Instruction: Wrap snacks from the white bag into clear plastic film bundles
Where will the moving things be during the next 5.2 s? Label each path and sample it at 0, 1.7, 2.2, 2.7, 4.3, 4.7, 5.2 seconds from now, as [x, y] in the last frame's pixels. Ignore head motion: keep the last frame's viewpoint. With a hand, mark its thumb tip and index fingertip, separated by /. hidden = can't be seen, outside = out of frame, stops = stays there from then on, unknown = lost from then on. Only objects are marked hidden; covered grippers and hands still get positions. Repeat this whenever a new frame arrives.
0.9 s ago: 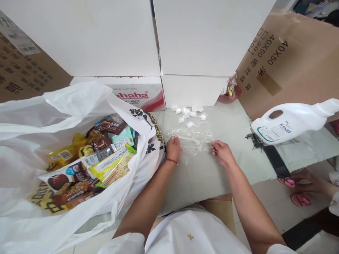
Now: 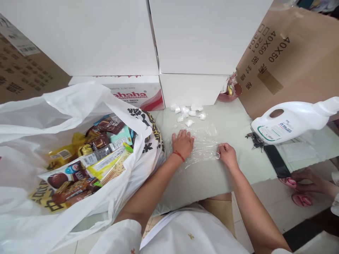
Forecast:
clear plastic film sheet: [201, 145] [195, 153] [195, 153] [195, 153] [195, 153] [195, 153] [198, 151]
yellow and green cracker packets: [111, 164] [111, 164] [115, 174] [198, 132] [184, 139] stops
white packet of dark snack: [99, 154] [99, 154] [99, 154] [99, 154] [170, 130] [188, 144] [189, 145]
left hand: [193, 137]/[192, 134] [190, 137]/[182, 128] unknown
right hand: [218, 144]/[219, 148] [214, 117]/[216, 113] [121, 167]/[114, 166] [197, 127]/[197, 122] [182, 128]/[189, 122] [198, 139]/[203, 136] [186, 173]/[183, 171]

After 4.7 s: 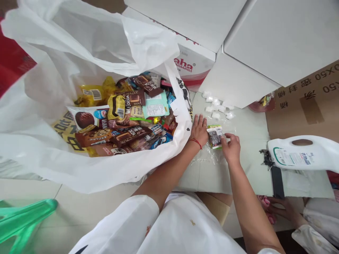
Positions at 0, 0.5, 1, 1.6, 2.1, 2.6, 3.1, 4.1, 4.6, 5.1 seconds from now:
clear plastic film sheet: [216, 147] [219, 147] [219, 147] [222, 144] [223, 149] [221, 146] [220, 144] [218, 151] [220, 149] [221, 139]
white packet of dark snack: [215, 138] [228, 140] stops
left hand: [206, 130]/[206, 119] [199, 125]/[197, 114] [200, 124]/[198, 125] [203, 119]/[199, 112] [226, 145]/[228, 143] [223, 144]/[226, 143] [219, 142]/[221, 144] [220, 143]/[222, 141] [219, 151]/[221, 145] [221, 147]/[220, 143]
right hand: [223, 137]/[226, 135] [200, 162]/[196, 160] [205, 171]/[212, 161] [232, 151]/[229, 157] [228, 155]/[227, 165] [230, 136]/[231, 137] [226, 141]/[222, 142] [221, 176]/[215, 172] [225, 159]/[223, 151] [230, 150]/[231, 145]

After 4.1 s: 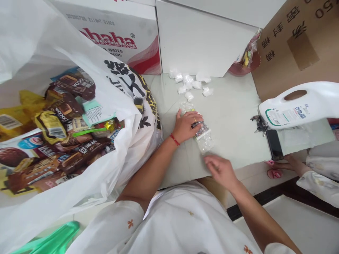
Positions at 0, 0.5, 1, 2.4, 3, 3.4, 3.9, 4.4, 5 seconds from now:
clear plastic film sheet: [201, 135] [203, 133] [200, 122] [199, 121] [199, 124] [203, 137] [203, 142] [255, 80] [251, 46]
yellow and green cracker packets: [190, 115] [190, 115] [190, 115] [190, 115] [195, 116] [204, 137] [203, 142] [256, 80] [253, 45]
left hand: [201, 125]/[204, 123] [203, 134]/[204, 128] [203, 130]/[202, 126] [196, 122]/[200, 119] [195, 135]/[201, 125] [204, 135]/[200, 129] [205, 136]/[198, 131] [193, 130]/[191, 130] [194, 154]/[196, 157]
right hand: [210, 160]/[204, 158] [209, 142]/[208, 133] [212, 130]/[213, 125] [197, 133]/[196, 120] [206, 139]/[203, 118] [204, 134]/[202, 131] [202, 143]/[201, 139] [267, 73]/[265, 80] [209, 110]/[209, 114]

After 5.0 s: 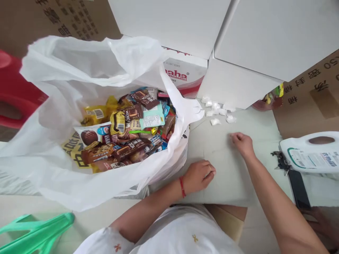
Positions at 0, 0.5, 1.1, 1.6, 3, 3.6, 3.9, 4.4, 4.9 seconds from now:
second clear plastic film piece: [229, 107] [236, 111] [220, 146] [228, 142] [214, 139] [218, 137] [218, 139] stops
left hand: [215, 174]/[215, 178] [215, 150]/[215, 153] [220, 140]/[214, 142] [222, 139]/[213, 146] [219, 138]/[211, 140] [221, 141]/[214, 144] [220, 141]/[213, 143] [211, 132]/[202, 133] [213, 132]/[205, 136]
right hand: [231, 136]/[230, 140] [238, 114]/[237, 116] [227, 143]/[226, 148] [241, 142]/[238, 144] [231, 146]/[231, 150] [226, 149]/[224, 147] [228, 147]/[228, 149] [232, 151]/[228, 150] [235, 159]/[234, 160]

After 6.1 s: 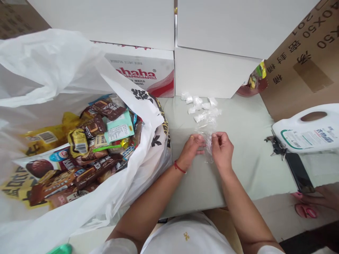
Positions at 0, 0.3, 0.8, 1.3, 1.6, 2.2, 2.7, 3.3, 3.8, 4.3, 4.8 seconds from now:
second clear plastic film piece: [208, 138] [206, 145] [200, 135] [202, 144] [204, 143] [204, 145] [198, 146] [200, 142] [208, 141] [212, 149] [209, 142]
left hand: [202, 134]/[203, 138] [201, 135]/[201, 144] [193, 128]/[194, 137] [201, 136]/[199, 142] [204, 137]/[202, 144] [204, 138]/[202, 145] [192, 133]/[192, 141] [191, 131]/[191, 139] [196, 133]/[194, 139] [196, 132]/[196, 151] [207, 142]/[204, 156]
right hand: [212, 135]/[212, 138] [212, 132]/[213, 137] [217, 142]/[217, 143] [205, 140]/[204, 140] [207, 140]/[206, 139] [207, 137]/[206, 140] [213, 135]/[212, 141] [215, 136]/[216, 142] [228, 139]/[230, 144] [227, 136]/[228, 142] [221, 139]/[220, 144]

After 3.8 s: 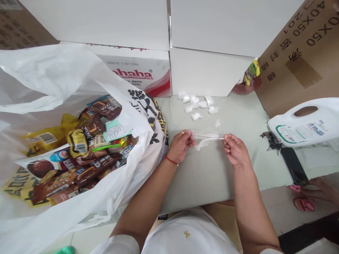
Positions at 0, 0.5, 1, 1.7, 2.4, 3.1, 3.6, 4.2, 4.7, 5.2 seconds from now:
second clear plastic film piece: [206, 138] [209, 145] [206, 139] [204, 139] [198, 143] [203, 149] [199, 146] [199, 146] [201, 143] [206, 135]
left hand: [193, 130]/[191, 136] [193, 130]/[194, 149] [204, 139]/[202, 153] [193, 137]/[193, 147] [188, 134]/[182, 144] [196, 131]/[180, 126] [186, 127]/[188, 137] [187, 124]/[190, 138] [181, 122]/[186, 133] [184, 124]/[183, 136]
right hand: [224, 135]/[227, 141] [223, 133]/[224, 139] [217, 135]/[217, 141] [208, 141]/[211, 151] [231, 147]/[229, 153] [212, 139]/[210, 141] [220, 137]/[219, 141] [207, 133]/[206, 137] [226, 133]/[225, 137] [224, 121]/[226, 126]

